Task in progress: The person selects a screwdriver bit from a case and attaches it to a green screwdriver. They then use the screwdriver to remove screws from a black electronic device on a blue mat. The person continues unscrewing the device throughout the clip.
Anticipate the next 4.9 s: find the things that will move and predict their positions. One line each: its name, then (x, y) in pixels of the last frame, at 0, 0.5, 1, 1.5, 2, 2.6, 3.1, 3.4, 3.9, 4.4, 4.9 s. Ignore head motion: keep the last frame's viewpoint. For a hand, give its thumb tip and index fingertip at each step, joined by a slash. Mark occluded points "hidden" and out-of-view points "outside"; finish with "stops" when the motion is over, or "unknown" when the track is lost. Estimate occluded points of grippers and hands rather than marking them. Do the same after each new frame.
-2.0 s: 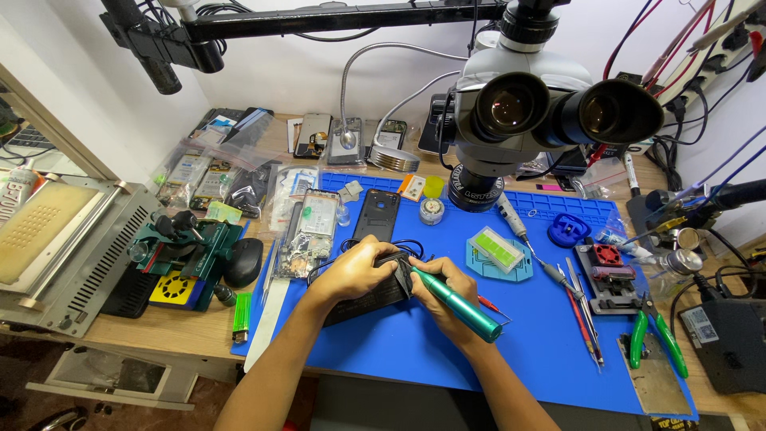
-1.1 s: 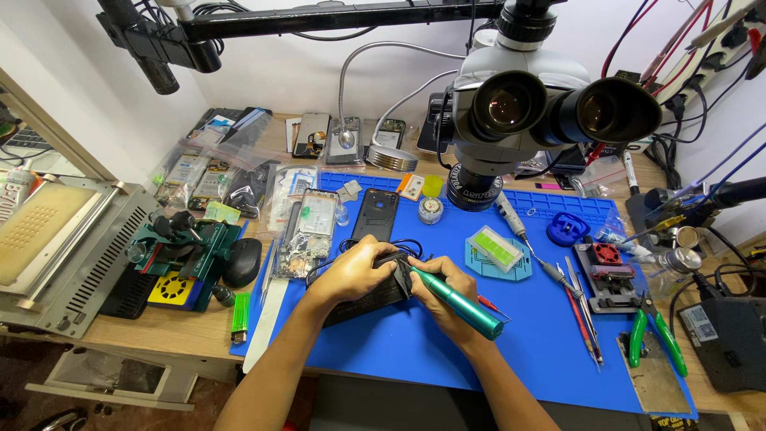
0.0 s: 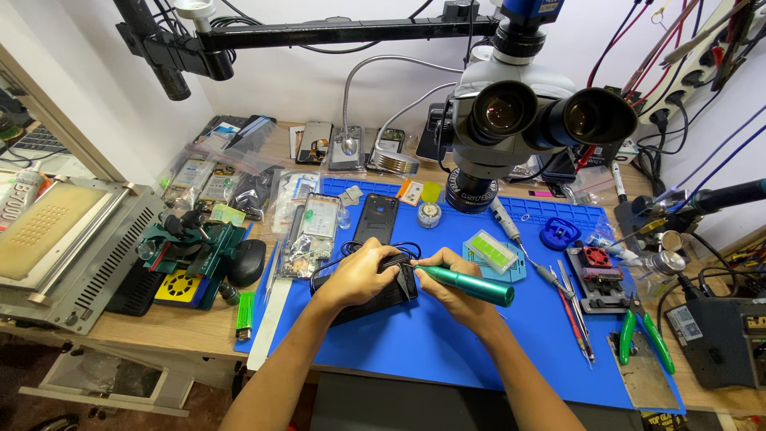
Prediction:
green electric screwdriver: (466, 284) (470, 271) (457, 301) (470, 277) (452, 293) (453, 311) (430, 290) (465, 265) (435, 324) (448, 272) (471, 278)
right hand: (416, 271)/(416, 264) (417, 268)/(420, 265) (410, 281)/(416, 271) (416, 270)/(417, 266) (410, 273)/(415, 271) (407, 287)/(414, 275) (403, 276)/(410, 270) (415, 265)/(421, 265) (407, 285)/(408, 285) (409, 271)/(415, 263) (419, 270)/(418, 263)

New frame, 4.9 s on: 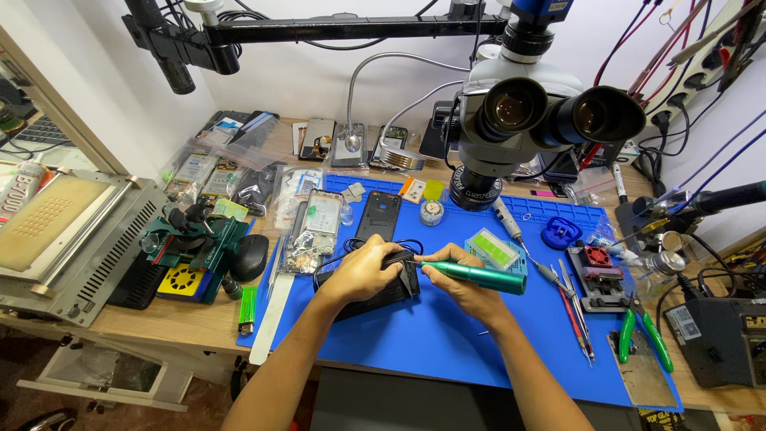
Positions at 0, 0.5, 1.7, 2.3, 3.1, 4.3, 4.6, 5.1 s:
green electric screwdriver: (474, 275) (456, 311) (463, 270) (429, 320) (431, 326) (463, 292) stops
right hand: (423, 266)/(422, 260) (413, 283)/(419, 276) (415, 266)/(421, 262) (407, 280)/(410, 278) (406, 287)/(411, 279) (417, 271)/(419, 266) (411, 272)/(417, 266) (410, 273)/(418, 267)

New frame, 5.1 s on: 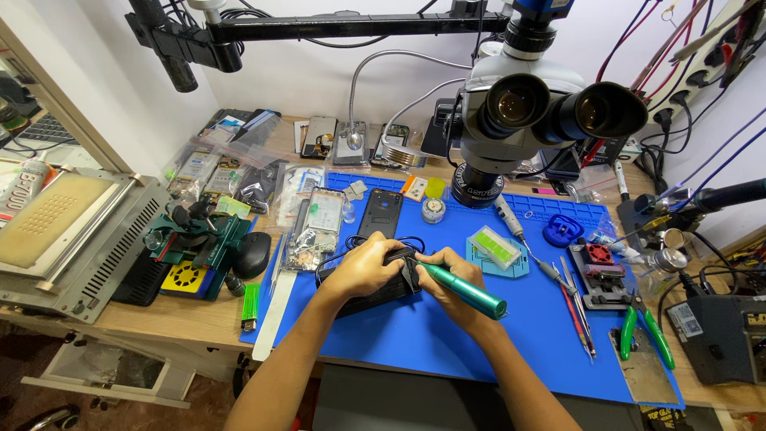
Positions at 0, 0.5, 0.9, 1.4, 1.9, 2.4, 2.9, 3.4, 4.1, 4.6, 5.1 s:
green electric screwdriver: (462, 290) (461, 291) (455, 306) (456, 304) (457, 303) (456, 302) (456, 302) (456, 302) (425, 309) (454, 305) (453, 304)

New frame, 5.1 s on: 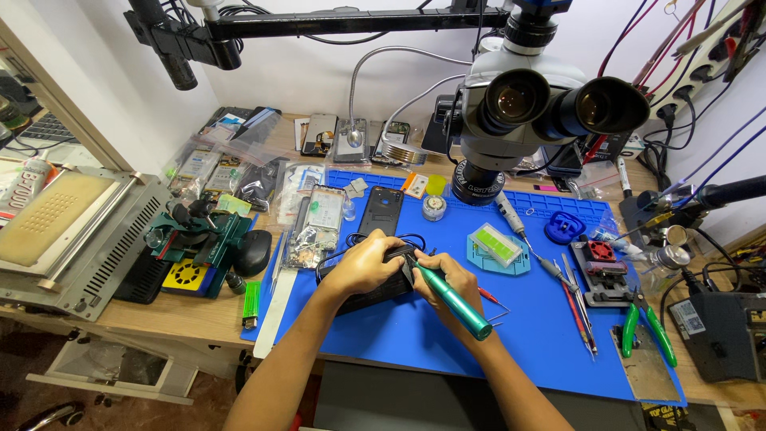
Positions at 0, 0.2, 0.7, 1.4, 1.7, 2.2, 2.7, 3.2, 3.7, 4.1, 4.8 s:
green electric screwdriver: (454, 302) (453, 302) (453, 302) (453, 302) (453, 303) (450, 294) (438, 298) (458, 296) stops

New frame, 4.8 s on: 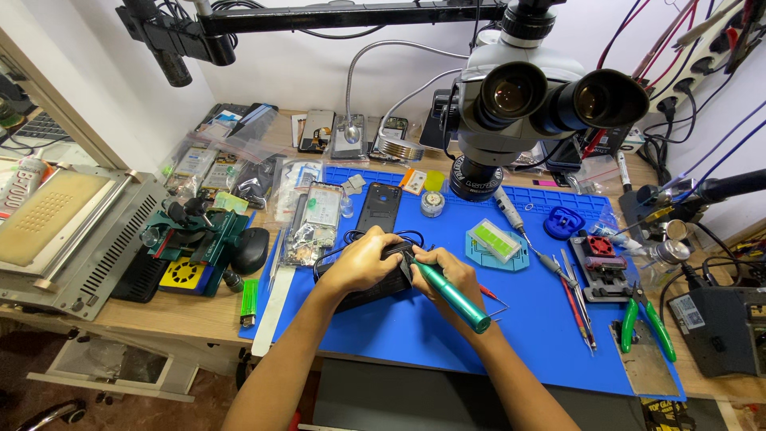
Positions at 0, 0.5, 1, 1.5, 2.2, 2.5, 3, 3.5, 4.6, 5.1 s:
green electric screwdriver: (452, 297) (443, 303) (435, 305) (449, 299) (449, 299) (450, 300) (449, 300) (441, 285) (457, 284) (455, 286)

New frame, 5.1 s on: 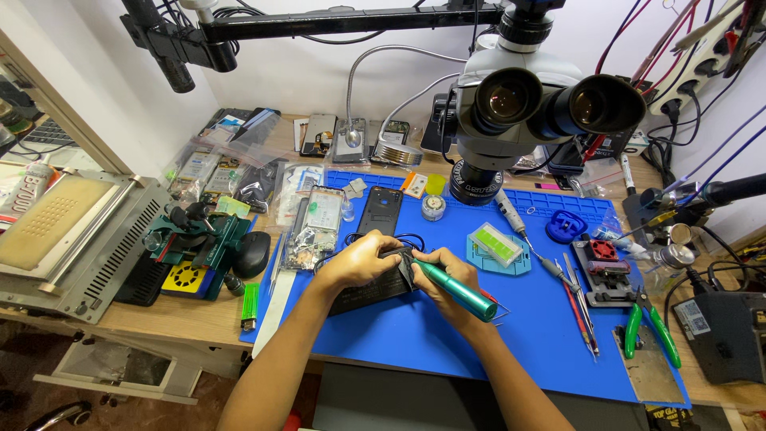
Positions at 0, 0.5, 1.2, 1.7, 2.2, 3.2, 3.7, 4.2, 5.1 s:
green electric screwdriver: (456, 290) (455, 291) (443, 302) (433, 310) (448, 303) (446, 271) (439, 292) (469, 297) (459, 295)

